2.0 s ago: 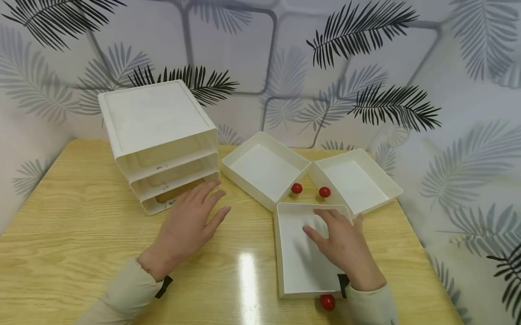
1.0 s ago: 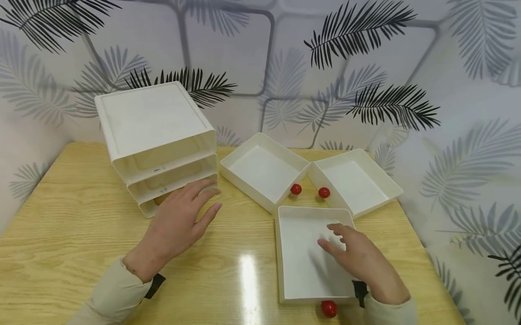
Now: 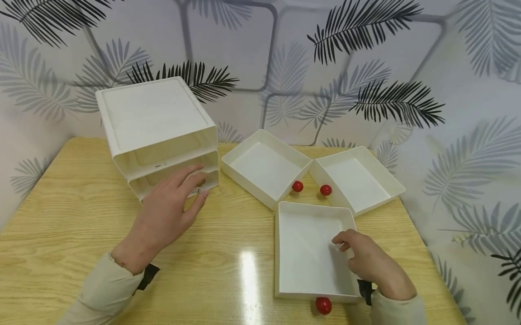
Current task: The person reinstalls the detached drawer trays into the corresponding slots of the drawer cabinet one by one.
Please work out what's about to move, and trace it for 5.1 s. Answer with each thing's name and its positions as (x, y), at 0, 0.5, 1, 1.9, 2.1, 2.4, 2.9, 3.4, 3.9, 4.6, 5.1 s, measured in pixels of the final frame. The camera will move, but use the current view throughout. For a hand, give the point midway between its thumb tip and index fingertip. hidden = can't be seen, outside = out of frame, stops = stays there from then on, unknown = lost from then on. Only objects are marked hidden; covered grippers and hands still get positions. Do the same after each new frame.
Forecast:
white drawer tray with red knob: (316, 250) (319, 250) (320, 249) (317, 249) (316, 236) (315, 231) (317, 231) (320, 228) (325, 219) (318, 206) (307, 200)
left hand: (213, 183) (196, 170) (166, 154) (149, 144) stops
right hand: (339, 244) (337, 241) (323, 243) (317, 273) (316, 269) (313, 272) (316, 270) (323, 264) (331, 257) (325, 245) (318, 237)

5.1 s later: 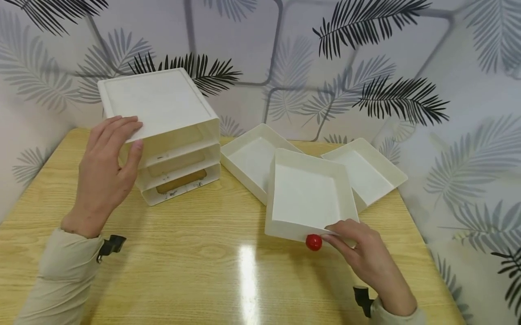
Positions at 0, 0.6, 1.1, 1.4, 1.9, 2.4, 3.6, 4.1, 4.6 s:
white drawer tray with red knob: (309, 196) (301, 193) (298, 191) (298, 191) (297, 188) (287, 191) (240, 212) (229, 220) (221, 225)
left hand: (153, 136) (152, 134) (152, 134) (153, 134) (149, 132) (149, 131) (144, 130) stops
right hand: (320, 233) (312, 229) (310, 229) (309, 228) (307, 229) (299, 233) (268, 251) (260, 255) (254, 257)

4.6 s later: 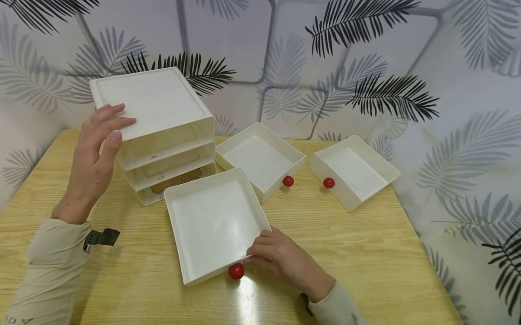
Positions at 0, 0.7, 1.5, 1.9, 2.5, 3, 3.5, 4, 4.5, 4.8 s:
white drawer tray with red knob: (217, 224) (209, 227) (200, 225) (197, 222) (195, 222) (193, 222) stops
right hand: (250, 255) (244, 255) (236, 251) (235, 249) (232, 248) (229, 248) stops

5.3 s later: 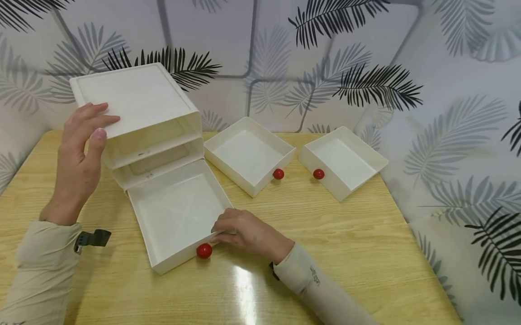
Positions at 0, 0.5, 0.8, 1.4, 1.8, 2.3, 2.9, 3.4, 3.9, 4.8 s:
white drawer tray with red knob: (180, 213) (178, 210) (179, 208) (179, 208) (179, 208) (178, 207) (179, 206) (175, 203) stops
right hand: (219, 235) (218, 229) (217, 229) (222, 223) (223, 227) (223, 225) (223, 222) (220, 219) (218, 216) (218, 212)

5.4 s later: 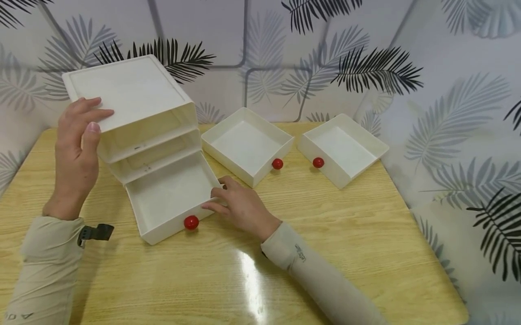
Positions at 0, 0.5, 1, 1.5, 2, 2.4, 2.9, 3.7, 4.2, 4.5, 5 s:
right hand: (214, 201) (215, 197) (214, 194) (213, 192) (212, 191) (212, 189) (211, 188) (210, 187) stops

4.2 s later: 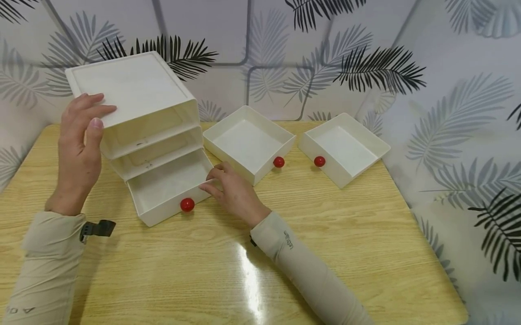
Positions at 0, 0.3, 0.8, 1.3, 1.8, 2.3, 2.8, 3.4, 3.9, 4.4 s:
right hand: (210, 184) (210, 183) (210, 182) (209, 176) (210, 170) (210, 169) (210, 168) stops

